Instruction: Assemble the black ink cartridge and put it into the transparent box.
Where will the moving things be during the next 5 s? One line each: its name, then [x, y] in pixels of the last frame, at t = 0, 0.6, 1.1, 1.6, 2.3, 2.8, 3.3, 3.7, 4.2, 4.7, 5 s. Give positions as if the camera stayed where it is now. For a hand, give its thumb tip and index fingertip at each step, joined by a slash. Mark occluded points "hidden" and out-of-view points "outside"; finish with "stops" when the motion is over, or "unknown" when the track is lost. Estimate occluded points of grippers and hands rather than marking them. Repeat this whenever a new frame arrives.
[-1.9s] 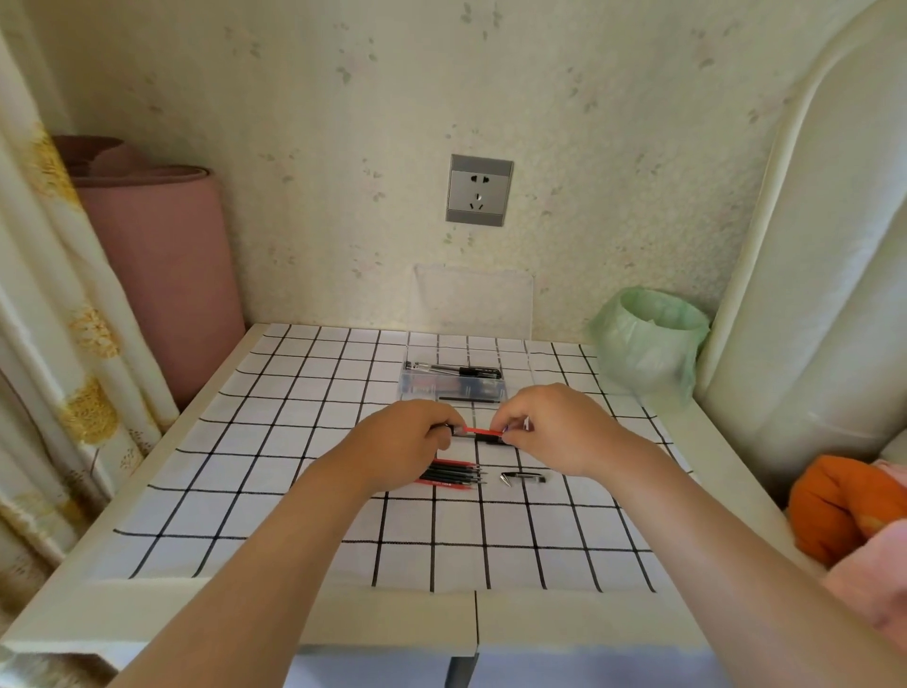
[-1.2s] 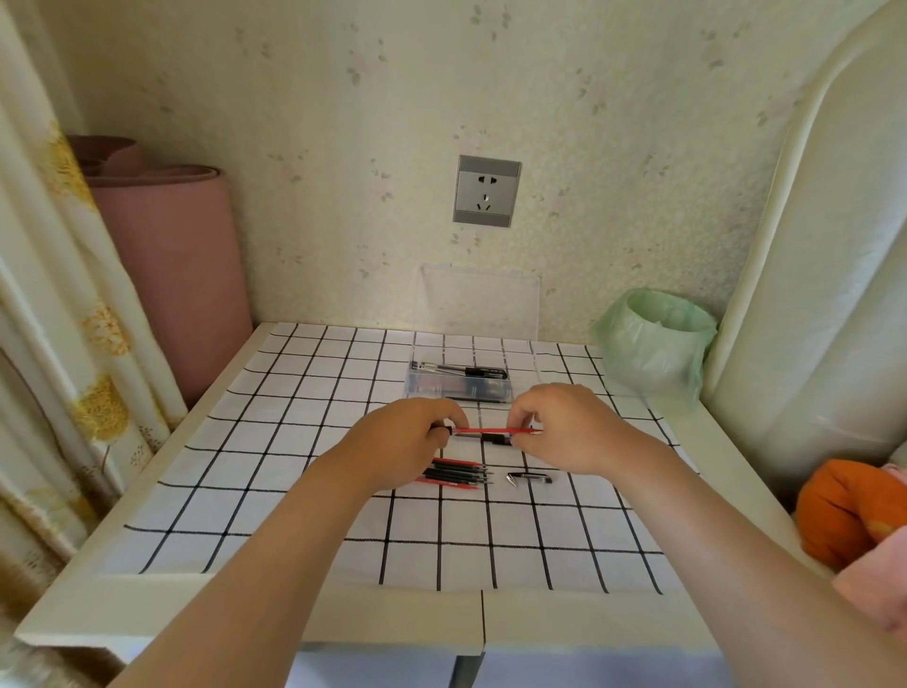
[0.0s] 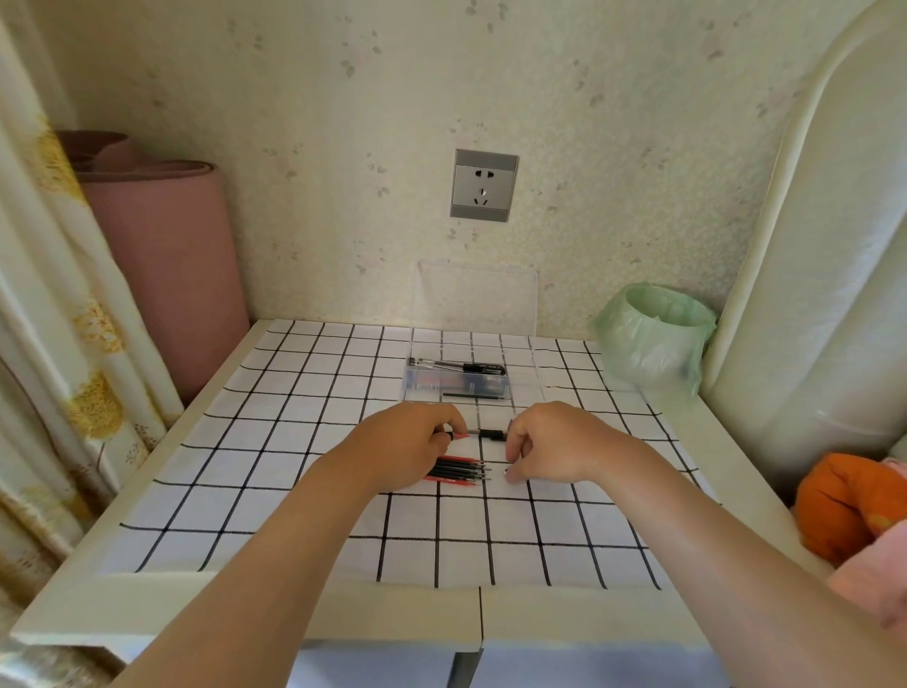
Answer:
silver pen tip: [507, 472] [499, 464] [480, 432] [465, 430] [462, 434] [465, 436] [467, 437] [466, 438] [464, 439] [476, 443] [474, 442]
clear pen cap with black clip: [533, 477] [533, 477] [533, 477] [533, 477] [533, 477] [533, 477] [533, 477] [533, 477] [533, 477] [506, 450] [493, 443]
right hand: [504, 477]/[507, 461] [503, 469]/[492, 466] [482, 439]/[479, 431] [464, 438]/[463, 429] [462, 436]/[464, 444] [463, 439]/[465, 443] [465, 448]/[465, 435] [464, 444]/[464, 445] [515, 463]/[524, 449] [512, 454]/[508, 452] [494, 443]/[490, 441]

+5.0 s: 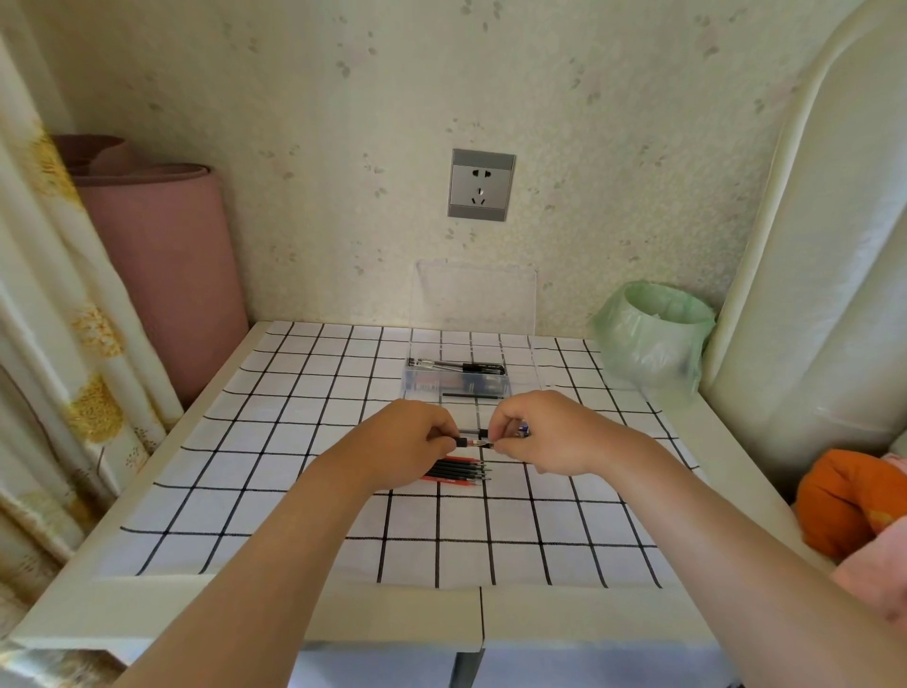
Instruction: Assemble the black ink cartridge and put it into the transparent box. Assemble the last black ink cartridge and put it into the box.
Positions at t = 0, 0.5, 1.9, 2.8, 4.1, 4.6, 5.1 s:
clear pen with black grip: [452, 441] [454, 432] [459, 359] [439, 368] hidden hidden hidden
clear pen cap with black clip: [490, 444] [475, 431] hidden hidden hidden hidden hidden
clear pen with black grip: [482, 433] [482, 433] [482, 433] [482, 433] [464, 431] [447, 425] [442, 435]
clear pen cap with black clip: hidden hidden [511, 437] [511, 437] [480, 434] [462, 429] [503, 461]
left hand: [454, 437]/[463, 441] [456, 433]/[462, 438] [419, 422]/[418, 373] [405, 415]/[411, 378] [453, 423]/[460, 423] [452, 424]/[455, 429] [440, 425]/[449, 425]
right hand: [494, 444]/[490, 442] [477, 430]/[468, 429] [502, 351]/[494, 353] [483, 383]/[462, 386] [477, 435]/[481, 446] [462, 425]/[467, 434] [523, 448]/[494, 457]

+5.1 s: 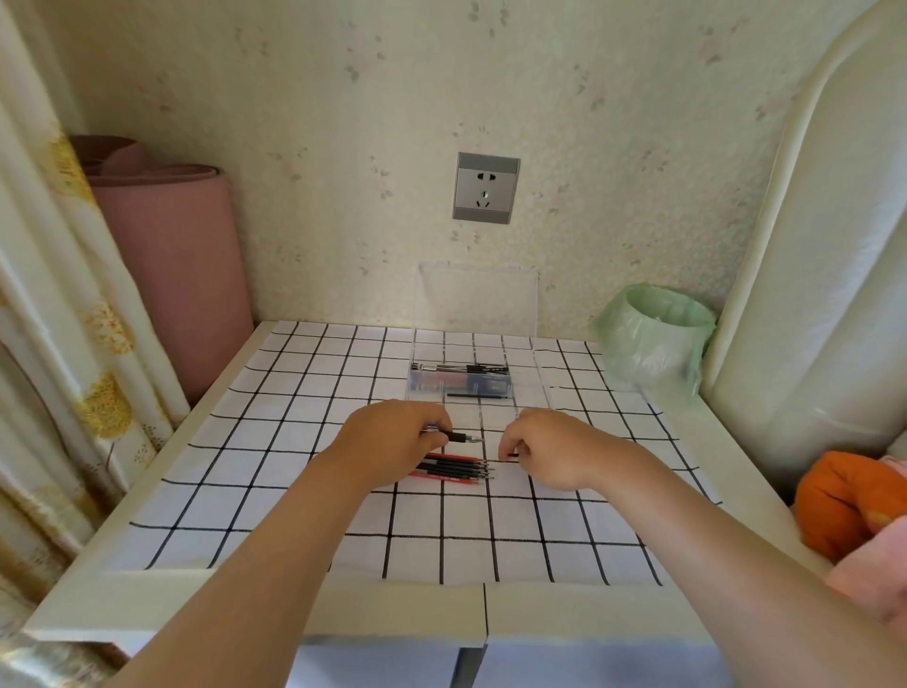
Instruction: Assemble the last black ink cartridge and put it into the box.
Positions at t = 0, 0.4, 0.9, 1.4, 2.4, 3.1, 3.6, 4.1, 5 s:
clear pen with black grip: [446, 434] [458, 438] [460, 435] [460, 437] [401, 413] [438, 428] [431, 439] [432, 441] [421, 430]
clear pen cap with black clip: [510, 457] [526, 473] stops
silver pen tip: [475, 440] [483, 441] [484, 442] [485, 439] hidden hidden hidden [502, 467] [502, 467]
black ink refill: hidden hidden hidden hidden [461, 425] [474, 433] [468, 461] hidden hidden
left hand: [444, 424]/[453, 424] [456, 429]/[462, 432] [461, 431]/[468, 431] [454, 426]/[456, 447] [417, 413]/[419, 419] [447, 430]/[455, 422] [443, 446]/[440, 438] [451, 471]/[444, 441] [432, 431]/[432, 386]
right hand: [525, 447]/[497, 456] [492, 438]/[482, 431] [475, 453]/[480, 428] [469, 453]/[476, 425] [502, 430]/[500, 439] [492, 435]/[492, 440] [493, 475]/[499, 460] [498, 395]/[490, 394] [483, 403]/[480, 402]

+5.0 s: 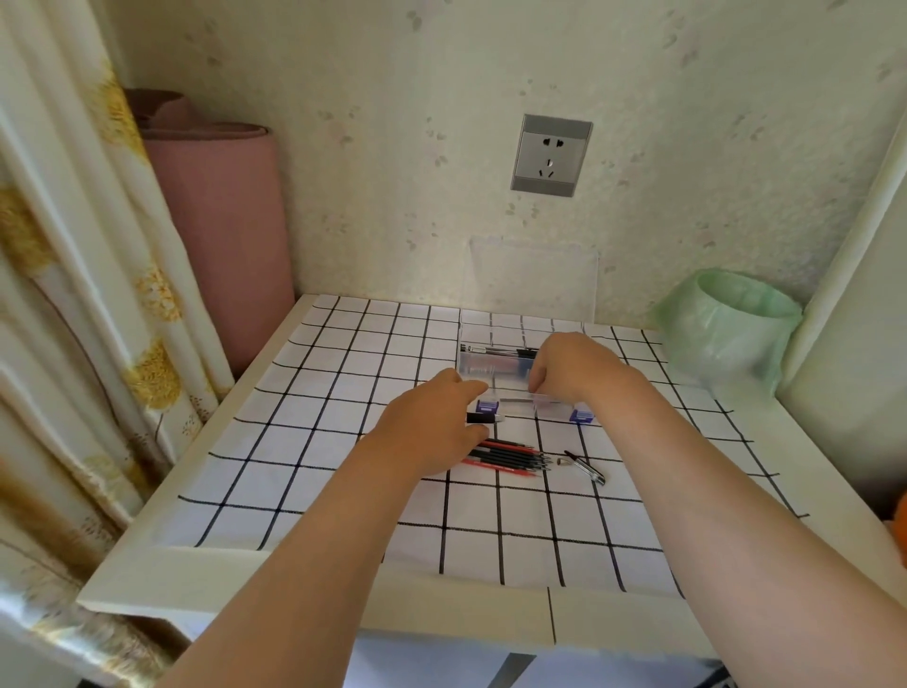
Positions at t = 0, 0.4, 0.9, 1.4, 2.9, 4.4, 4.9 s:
clear pen with black grip: [476, 417] [487, 398] [479, 414] [485, 404] [487, 404] [499, 414] [496, 416]
silver pen tip: [561, 461] [561, 461] [561, 461] [561, 461] [561, 461] [536, 420] [520, 417]
black ink refill: [522, 396] [512, 369] [541, 387] [569, 406] [545, 405] [527, 419] hidden
left hand: [490, 419]/[488, 370] [508, 402]/[506, 391] [492, 415]/[503, 407] [499, 402]/[509, 408] [493, 402]/[515, 405] [509, 412]/[523, 420] [511, 417]/[516, 419]
right hand: [537, 391]/[533, 390] [530, 376]/[524, 374] [556, 398]/[544, 390] [581, 413]/[571, 411] [559, 414]/[551, 402] [540, 425]/[536, 419] [518, 423]/[519, 415]

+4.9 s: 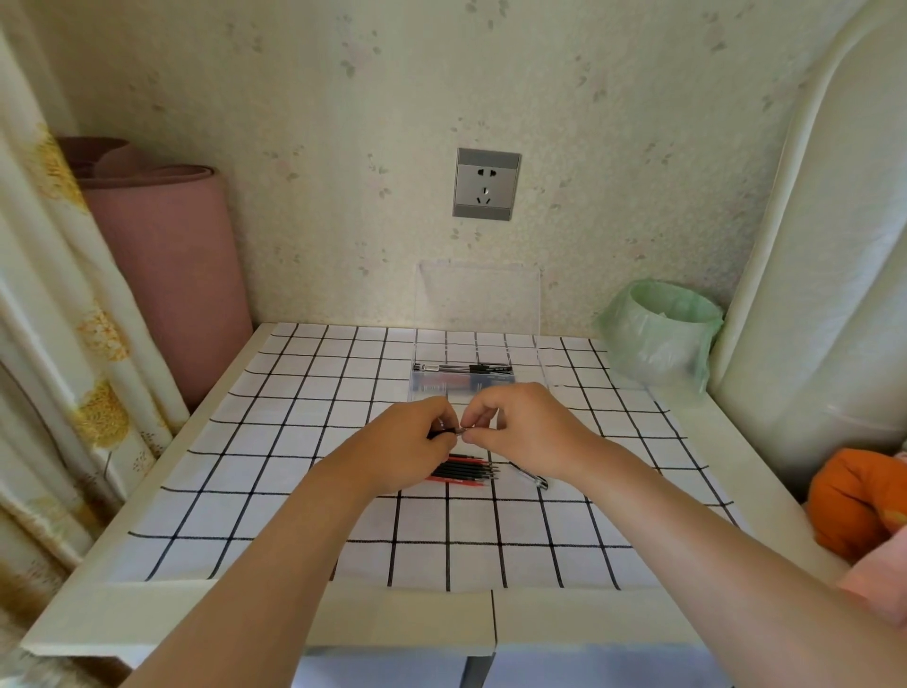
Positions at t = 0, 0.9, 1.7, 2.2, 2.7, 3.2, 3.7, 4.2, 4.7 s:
clear pen with black grip: [441, 431] [443, 433] [442, 434] [442, 434] [443, 433] [453, 427] [464, 443] [462, 440] [456, 432]
clear pen cap with black clip: [533, 477] [533, 477] [533, 477] [533, 477] [533, 477] [533, 477] [516, 454] [484, 442] [482, 431]
silver pen tip: [463, 430] [464, 433] [465, 434] [463, 434] [465, 434] [478, 433] [491, 446] hidden hidden
left hand: [454, 431]/[459, 432] [457, 437]/[460, 440] [457, 438]/[460, 439] [455, 440]/[459, 440] [455, 438]/[459, 437] [468, 428]/[472, 431] [469, 441]/[479, 438] [468, 442]/[473, 441] [453, 434]/[464, 435]
right hand: [461, 436]/[461, 429] [466, 431]/[469, 439] [465, 436]/[468, 443] [463, 438]/[460, 437] [464, 437]/[464, 435] [492, 442]/[502, 442] [512, 450]/[511, 454] [480, 447]/[475, 438] [472, 432]/[466, 436]

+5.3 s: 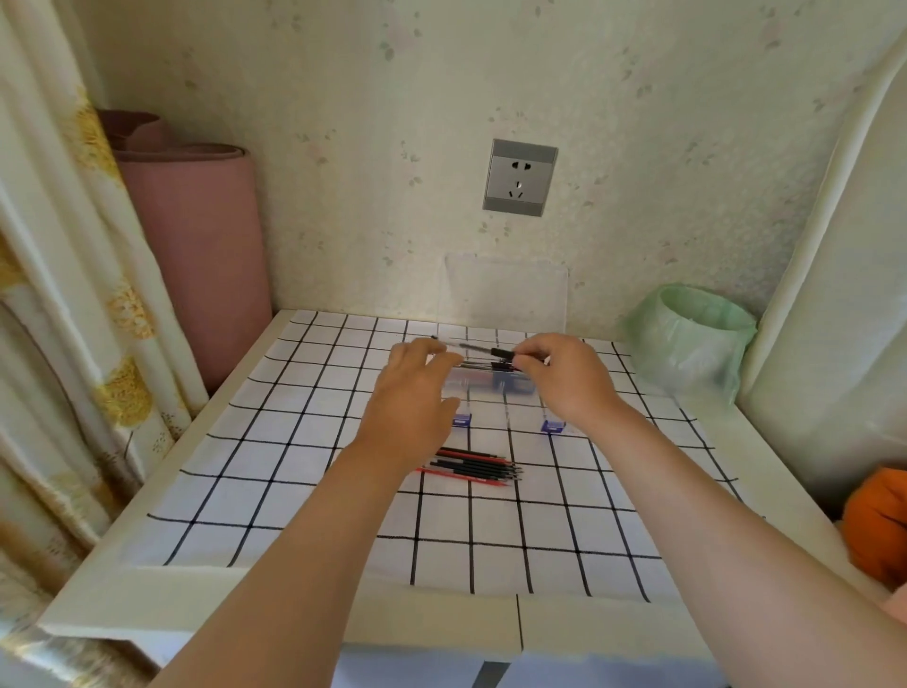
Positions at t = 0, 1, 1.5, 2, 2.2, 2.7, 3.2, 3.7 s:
clear pen with black grip: [486, 350] [466, 360] [493, 363] stops
bunch of red and black refills: [469, 467] [469, 467] [453, 467] [453, 475] [453, 475] [459, 477] [496, 382] [490, 394]
left hand: [454, 396]/[459, 349] [426, 432]/[442, 394] [441, 471]/[446, 448] [444, 465]/[440, 451] [450, 469]/[446, 455] [453, 467]/[446, 467] [482, 400]/[486, 366] [484, 427]/[472, 368]
right hand: [517, 354]/[511, 351] [498, 376]/[484, 371] [466, 469]/[473, 449] [479, 459]/[476, 447] [482, 460]/[479, 449] [484, 460]/[482, 453] [521, 384]/[515, 381] [511, 391]/[498, 378]

